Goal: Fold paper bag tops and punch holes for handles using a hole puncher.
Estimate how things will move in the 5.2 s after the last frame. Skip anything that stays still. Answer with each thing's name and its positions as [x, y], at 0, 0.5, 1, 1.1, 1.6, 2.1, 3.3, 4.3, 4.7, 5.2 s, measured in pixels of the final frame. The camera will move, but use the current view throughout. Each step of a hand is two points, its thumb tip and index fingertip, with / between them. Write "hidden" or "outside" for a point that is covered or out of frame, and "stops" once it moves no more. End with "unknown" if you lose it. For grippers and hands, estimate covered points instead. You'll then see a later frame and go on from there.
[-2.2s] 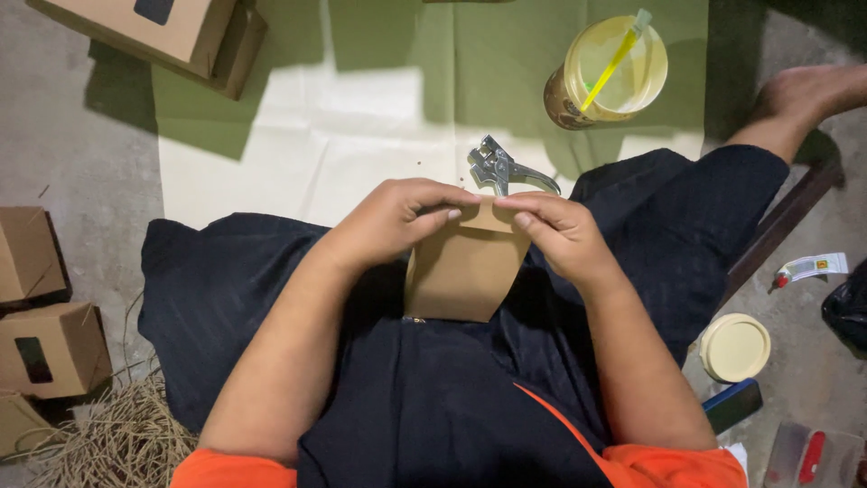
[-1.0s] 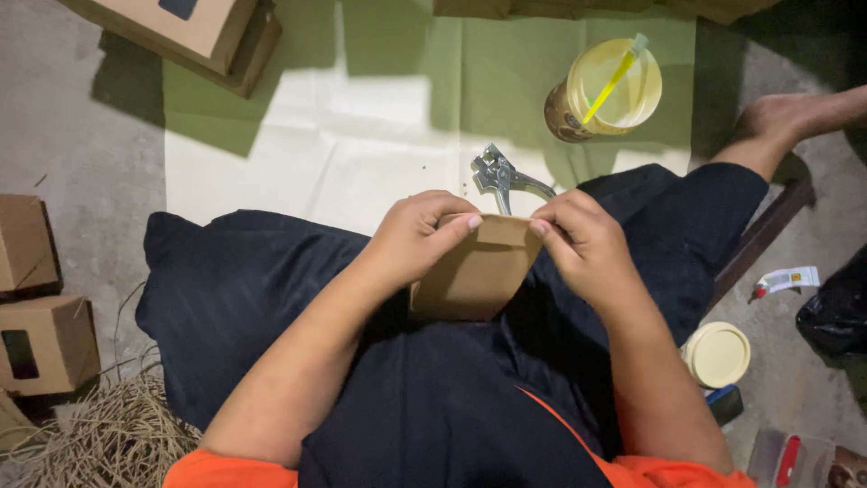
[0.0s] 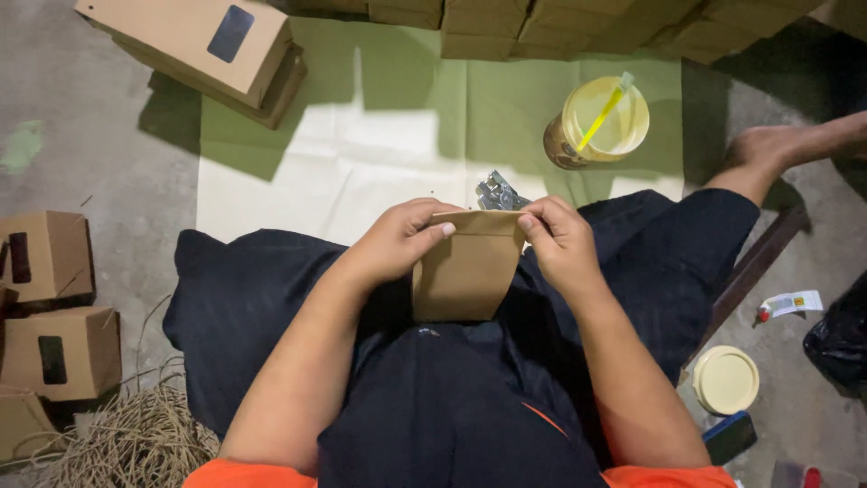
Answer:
brown paper bag with window: [467, 266] [462, 263] [461, 272] [466, 270] [404, 95] [392, 124] stops
brown paper bag with window: hidden hidden hidden hidden hidden hidden outside [456, 192] [469, 175] [477, 226]
left hand: [453, 227]/[467, 214] [450, 228]/[466, 212] [461, 224]/[467, 220] [460, 221]/[470, 218] [447, 227]/[455, 197] [435, 193]/[445, 155] [410, 185]/[403, 142] [408, 203]/[402, 147] [481, 251]/[449, 185] [415, 204]/[432, 167]
right hand: [522, 213]/[516, 216] [513, 209]/[510, 203] [480, 216]/[482, 218] [497, 223]/[491, 198] [433, 136]/[427, 127] [406, 181]/[401, 159] outside [522, 242]/[557, 171] [468, 261]/[488, 204] [550, 234]/[559, 211]

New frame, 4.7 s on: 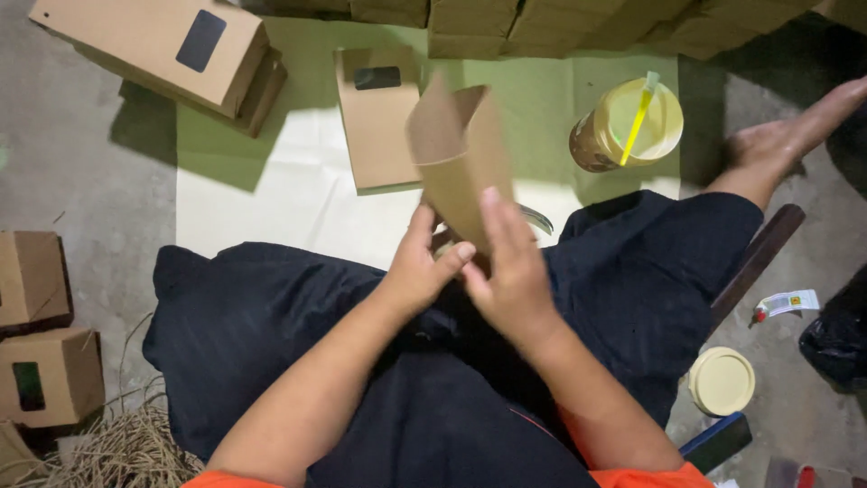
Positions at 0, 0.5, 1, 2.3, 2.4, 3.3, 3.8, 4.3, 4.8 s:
brown paper bag with window: [463, 169] [473, 224] [470, 230] [497, 272] [494, 273] [486, 262] [481, 262] [500, 238] [470, 252]
left hand: [477, 249]/[443, 180] [408, 201]/[425, 161] [405, 210]/[428, 180] [481, 249]/[480, 246] [482, 247]/[480, 245] [462, 240]/[467, 237] [468, 235]/[479, 206] [480, 236]/[467, 214] [499, 252]/[493, 233]
right hand: [464, 259]/[484, 200] [549, 232]/[557, 207] [495, 278]/[525, 221] [496, 256]/[495, 248] [495, 256]/[494, 248] [505, 286]/[519, 230] [502, 238]/[497, 229] [554, 214]/[553, 210] [515, 243]/[511, 228]

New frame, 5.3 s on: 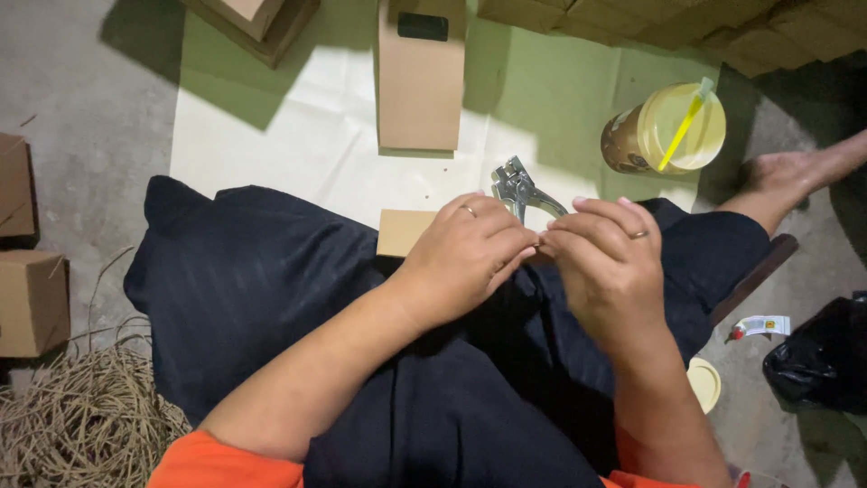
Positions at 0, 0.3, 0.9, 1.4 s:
brown paper bag with window: [508, 247] [511, 246] [522, 250] [531, 253]
left hand: [537, 251]/[530, 245] [528, 251]/[517, 240] [519, 258]/[514, 225] [502, 276]/[519, 237]
right hand: [541, 243]/[545, 239] [550, 235]/[550, 238] [567, 233]/[570, 236] [611, 226]/[613, 232]

